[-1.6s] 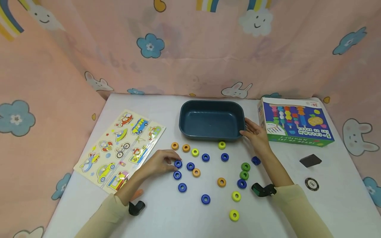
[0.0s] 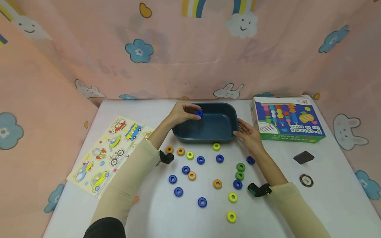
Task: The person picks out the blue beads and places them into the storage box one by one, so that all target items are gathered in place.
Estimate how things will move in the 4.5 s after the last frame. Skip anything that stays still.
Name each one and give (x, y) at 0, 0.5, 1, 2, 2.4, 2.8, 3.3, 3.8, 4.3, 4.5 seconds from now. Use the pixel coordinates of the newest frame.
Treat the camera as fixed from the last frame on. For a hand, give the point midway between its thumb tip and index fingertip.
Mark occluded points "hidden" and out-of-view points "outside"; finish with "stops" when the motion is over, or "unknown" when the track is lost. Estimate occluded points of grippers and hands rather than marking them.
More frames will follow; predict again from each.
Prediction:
blue ring bead: (199, 114) (200, 128) stops
blue ring bead: (173, 179) (173, 179) (173, 179) (173, 173) (177, 141) (191, 116) (186, 115) stops
left hand: (201, 113) (202, 114) (185, 145) (176, 175) (179, 142) (193, 117) (197, 113) (192, 115) (183, 155) (182, 177)

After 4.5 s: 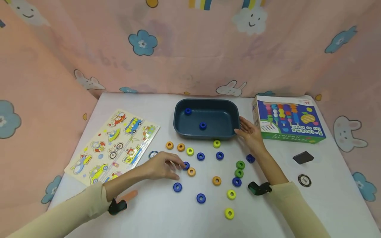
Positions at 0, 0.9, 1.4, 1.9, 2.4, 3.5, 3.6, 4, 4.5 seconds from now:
blue ring bead: (177, 187) (178, 176) (182, 126) (191, 111) (192, 126) stops
left hand: (183, 174) (181, 178) (185, 129) (194, 112) (196, 111) (186, 158) (186, 162) (187, 168) (186, 160)

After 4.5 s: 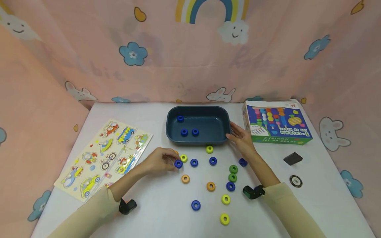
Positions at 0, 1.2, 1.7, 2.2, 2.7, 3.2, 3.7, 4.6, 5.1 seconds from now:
blue ring bead: (178, 164) (190, 126) stops
blue ring bead: (194, 163) (194, 163) (194, 163) (194, 163) (194, 163) (194, 162) (196, 149) (199, 112) (200, 122)
left hand: (180, 166) (190, 113) (189, 122) (192, 150) (197, 164) (198, 165) (199, 152) (202, 114) (203, 117)

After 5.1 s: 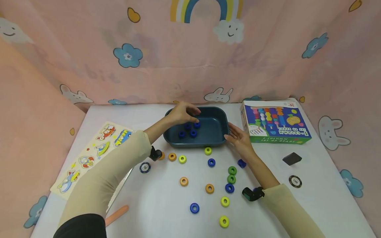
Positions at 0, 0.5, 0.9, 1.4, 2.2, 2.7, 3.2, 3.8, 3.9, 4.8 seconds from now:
blue ring bead: (194, 208) (194, 208) (194, 208) (194, 208) (194, 197) (193, 143) (195, 122) stops
left hand: (200, 118) (197, 128) (198, 161) (198, 206) (197, 200) (196, 145) (197, 122) (194, 119) (194, 120) (199, 140)

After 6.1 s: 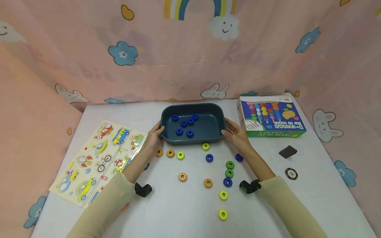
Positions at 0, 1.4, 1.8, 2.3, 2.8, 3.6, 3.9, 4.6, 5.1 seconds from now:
blue ring bead: (239, 157) (237, 160) (227, 141) (207, 119) (210, 133) stops
blue ring bead: hidden (254, 185) (254, 185) (254, 185) (254, 185) (254, 185) (254, 185) (255, 184) (238, 154)
right hand: (224, 124) (236, 162) (230, 142) (211, 116) (212, 114) (250, 158) (256, 179) (256, 185) (240, 153)

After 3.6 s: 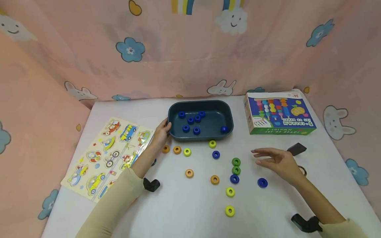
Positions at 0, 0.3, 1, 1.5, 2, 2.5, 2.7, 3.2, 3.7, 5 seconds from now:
blue ring bead: (263, 182) (263, 182) (263, 182) (246, 151) (218, 121) (209, 134) stops
blue ring bead: (216, 155) (216, 155) (216, 155) (216, 155) (216, 155) (216, 155) (216, 155) (216, 155) (215, 156) (211, 120)
right hand: (258, 155) (264, 177) (264, 183) (248, 151) (220, 121) (219, 117) (223, 121) (225, 147) (216, 157) (213, 121)

